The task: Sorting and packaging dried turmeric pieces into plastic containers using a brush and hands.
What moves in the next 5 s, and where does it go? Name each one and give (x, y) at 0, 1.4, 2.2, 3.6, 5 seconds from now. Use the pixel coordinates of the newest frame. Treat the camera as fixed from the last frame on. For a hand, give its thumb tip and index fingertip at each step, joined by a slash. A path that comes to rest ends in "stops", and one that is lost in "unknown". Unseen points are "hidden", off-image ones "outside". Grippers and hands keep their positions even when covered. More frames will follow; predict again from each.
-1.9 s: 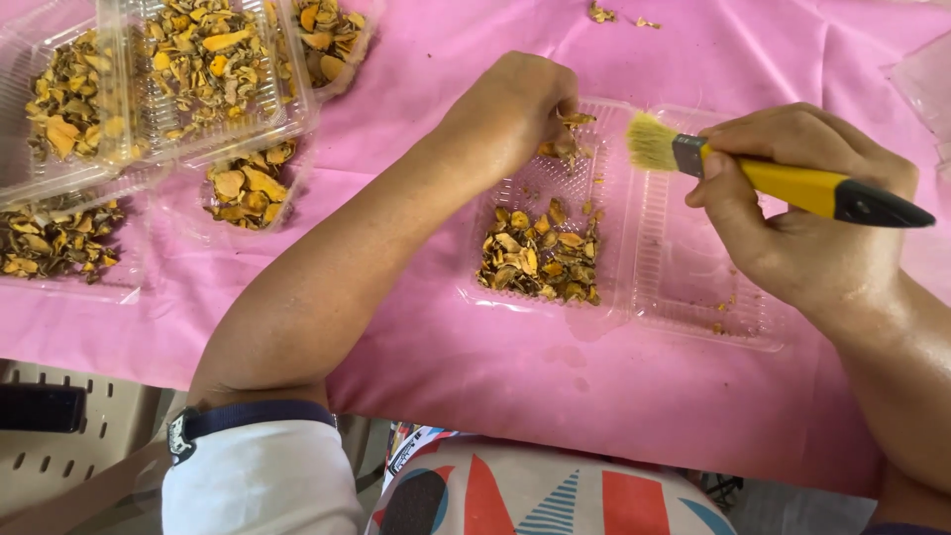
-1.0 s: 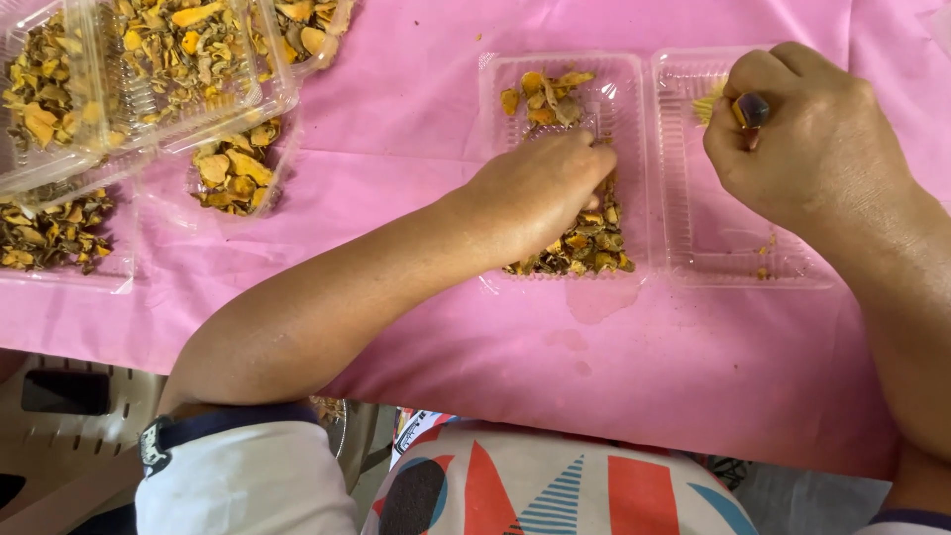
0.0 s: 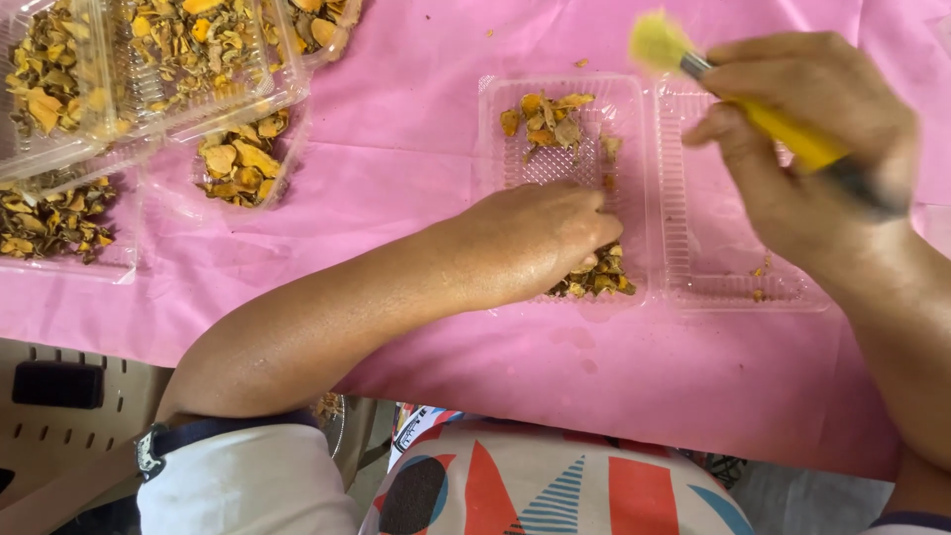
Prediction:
yellow paintbrush: (758, 113) (798, 85) (805, 174) (764, 218) (753, 265)
open clear plastic clamshell container: (654, 193) (688, 159) (678, 165) stops
pinch of dried turmeric slices: hidden hidden hidden (598, 194) (609, 147)
left hand: (585, 251)/(576, 257) (557, 200)/(570, 191) (562, 185)/(566, 206) (571, 217)/(581, 215) (602, 183)/(634, 153)
right hand: (705, 108)/(695, 88) (761, 83)/(738, 48) (763, 176)/(734, 132) (756, 226)/(732, 186) (710, 255)/(700, 226)

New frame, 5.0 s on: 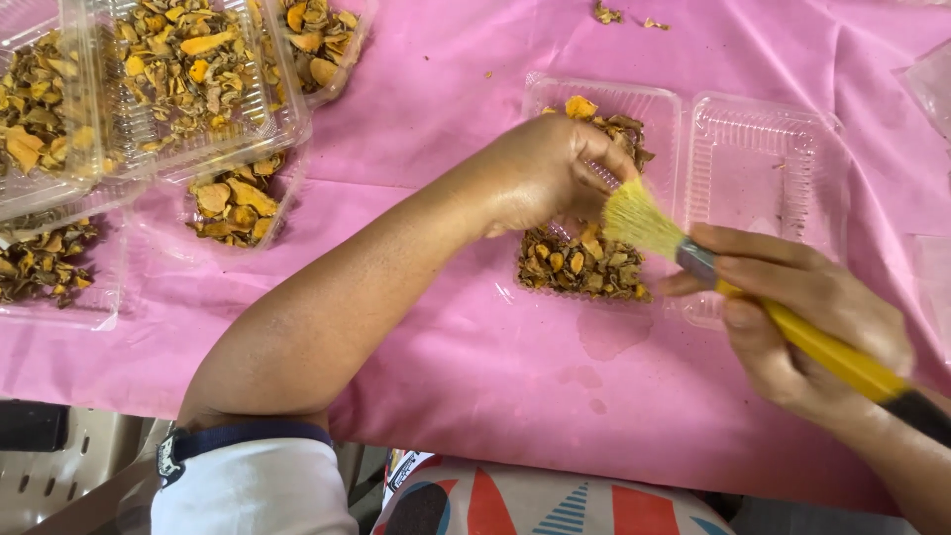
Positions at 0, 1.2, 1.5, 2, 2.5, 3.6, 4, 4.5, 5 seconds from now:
yellow paintbrush: (765, 311) (784, 272) (770, 266) (866, 204) (841, 213) (826, 154) (771, 206) (783, 203) (800, 173)
pinch of dried turmeric slices: (611, 187) (621, 176) (624, 157) (610, 131) (617, 141) hidden hidden hidden hidden
pinch of dried turmeric slices: hidden hidden hidden hidden hidden (615, 192) (604, 172) (603, 172) (583, 139)
left hand: (604, 222)/(635, 193) (628, 180)/(631, 155) (627, 164)/(629, 140) (614, 137)/(615, 110) (576, 155)/(604, 160) (613, 195)/(615, 195) (604, 169)/(604, 158) (611, 168)/(611, 153) (586, 133)/(595, 129)
right hand: (722, 300)/(710, 270) (747, 257)/(736, 219) (738, 266)/(719, 217) (850, 188)/(848, 151) (806, 199)/(806, 165) (815, 163)/(797, 115) (733, 203)/(713, 164) (755, 191)/(731, 163) (765, 161)/(742, 137)

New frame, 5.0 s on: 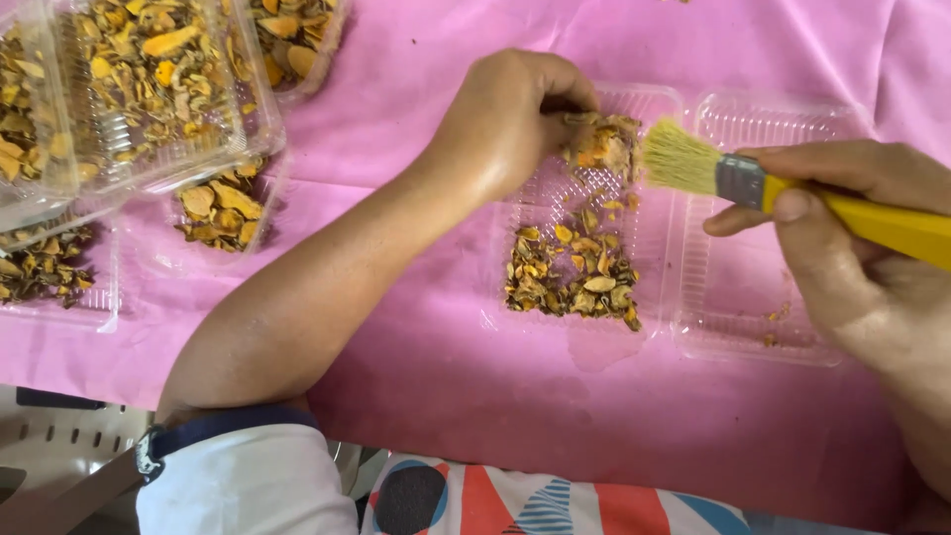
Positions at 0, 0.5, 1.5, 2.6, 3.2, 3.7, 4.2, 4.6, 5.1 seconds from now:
yellow paintbrush: (817, 205) (810, 197) (788, 211) (824, 232) (801, 197) (786, 152) (830, 170) (828, 187) (864, 252)
pinch of dried turmeric slices: hidden hidden hidden (601, 195) (598, 127) hidden hidden hidden hidden
left hand: (589, 129)/(598, 126) (543, 165)/(565, 180) (567, 269)/(592, 268) (600, 191)/(601, 176) (570, 134)/(571, 143) (594, 257)/(596, 272) (578, 287)/(599, 305) (588, 292)/(589, 310) (616, 254)/(644, 238)
right hand: (779, 191)/(757, 155) (794, 195)/(773, 160) (760, 213)/(739, 166) (764, 221)/(747, 175) (745, 173)/(733, 160) (741, 127)/(739, 103) (786, 141)/(774, 108) (794, 171)/(791, 129) (849, 254)/(825, 178)

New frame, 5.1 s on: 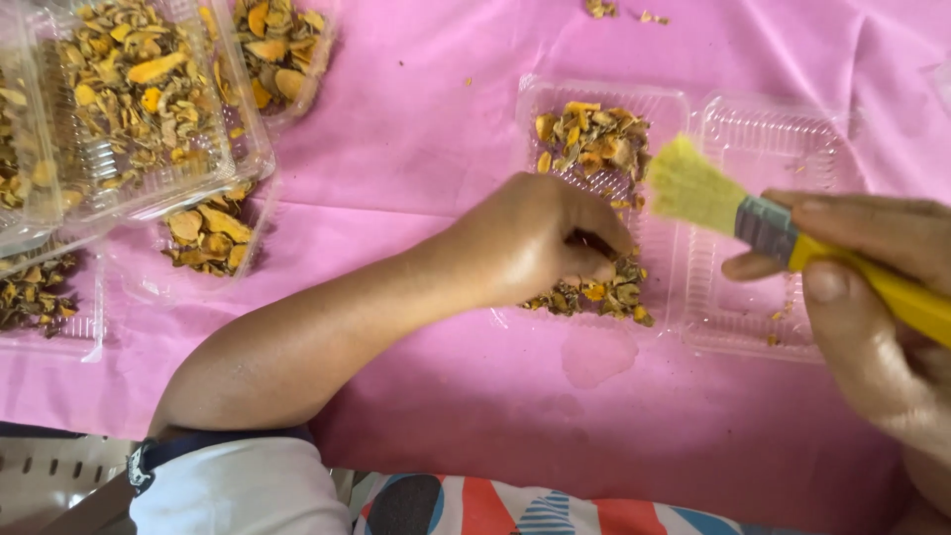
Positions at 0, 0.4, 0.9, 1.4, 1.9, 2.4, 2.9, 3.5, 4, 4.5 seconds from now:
yellow paintbrush: (840, 267) (836, 283) (823, 243) (933, 201) (911, 210) (735, 216) (742, 241) (766, 243) (772, 248) (784, 249)
pinch of dried turmeric slices: (618, 269) (616, 211) (615, 209) (611, 141) (593, 122) hidden hidden hidden hidden hidden
left hand: (604, 269)/(631, 252) (612, 216)/(620, 191) (609, 218)/(627, 169) (599, 177)/(608, 114) (548, 106)/(566, 119) (562, 196)/(612, 175) (581, 300)/(608, 302) (587, 308)/(619, 305) (548, 294)/(583, 306) (558, 308)/(579, 320)
right hand: (826, 270)/(800, 197) (791, 277)/(751, 230) (775, 230)/(735, 212) (873, 191)/(833, 155) (863, 192)/(828, 155) (698, 218)/(672, 185) (702, 240)/(675, 201) (726, 223)/(705, 196) (731, 221)/(707, 200) (741, 227)/(717, 202)

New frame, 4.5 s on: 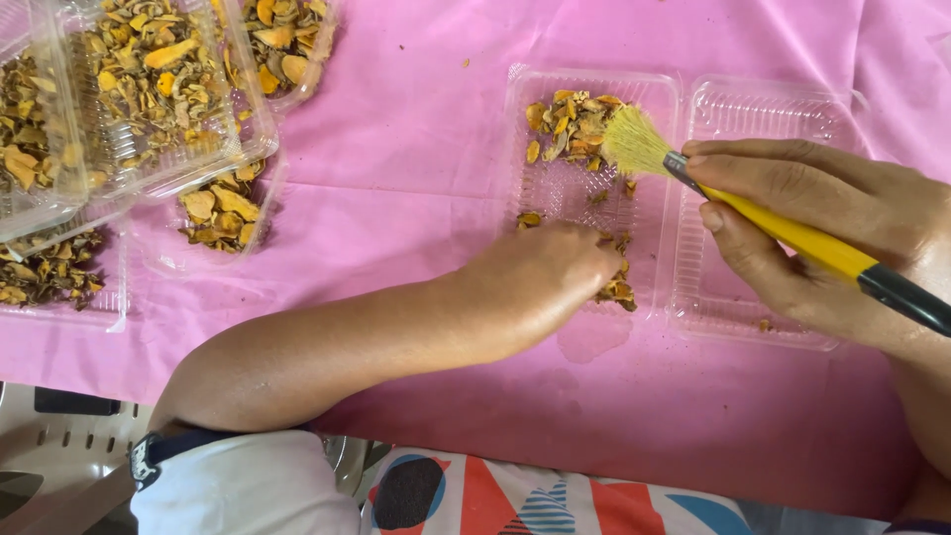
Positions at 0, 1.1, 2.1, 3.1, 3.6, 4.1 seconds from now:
yellow paintbrush: (758, 213) (774, 272) (749, 325) (767, 304) (847, 265) (836, 223)
pinch of dried turmeric slices: hidden (578, 209) (587, 198) (596, 218) stops
left hand: (551, 286)/(572, 297) (587, 208)/(593, 186) (589, 200)/(592, 177) (596, 223)/(612, 190) (591, 221)/(613, 189) (589, 217)/(604, 182)
right hand: (717, 192)/(693, 168) (714, 249)/(707, 210) (702, 292)/(685, 258) (728, 279)/(701, 254) (831, 242)/(787, 211) (805, 217)/(757, 178)

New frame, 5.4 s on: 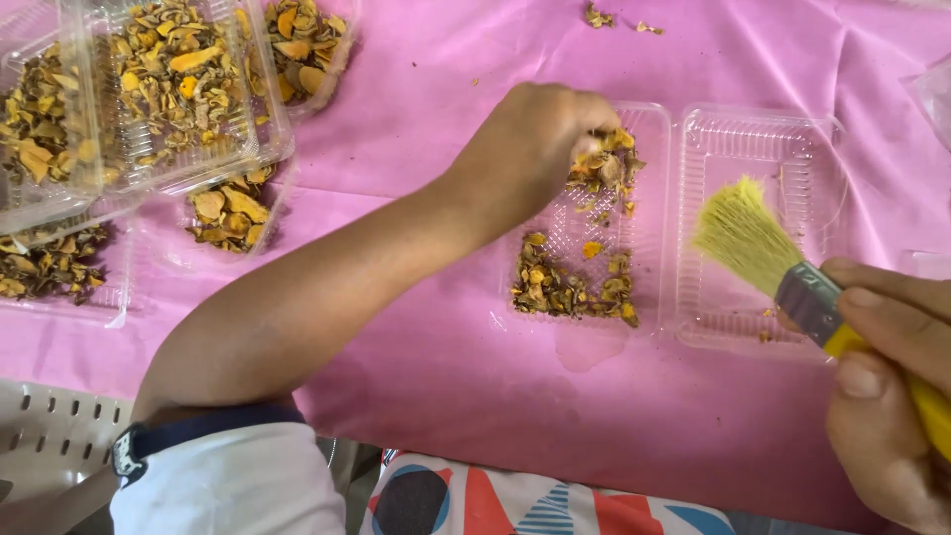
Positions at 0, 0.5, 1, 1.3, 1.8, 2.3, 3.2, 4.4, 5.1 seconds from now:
yellow paintbrush: (847, 340) (845, 329) (786, 311) (781, 306) (787, 310) (768, 335) (785, 325) (740, 285) (736, 280)
pinch of dried turmeric slices: (609, 144) (611, 175) stops
pinch of dried turmeric slices: hidden hidden hidden hidden hidden (595, 242) (597, 154) hidden hidden
left hand: (557, 155)/(583, 168) (555, 204)/(559, 224) (583, 296)/(595, 301) (609, 315)/(615, 301) (600, 317)/(604, 323) (592, 262)/(620, 259) (596, 172)/(606, 143) (564, 270)/(574, 279) (592, 285)/(604, 289)
right hand: (859, 360)/(862, 299) (862, 349)/(859, 292) (777, 293)/(761, 250) (766, 288)/(754, 246) (770, 282)/(756, 248) (728, 308)/(702, 275) (735, 298)/(711, 260) (709, 260)/(688, 256) (706, 254)/(689, 242)

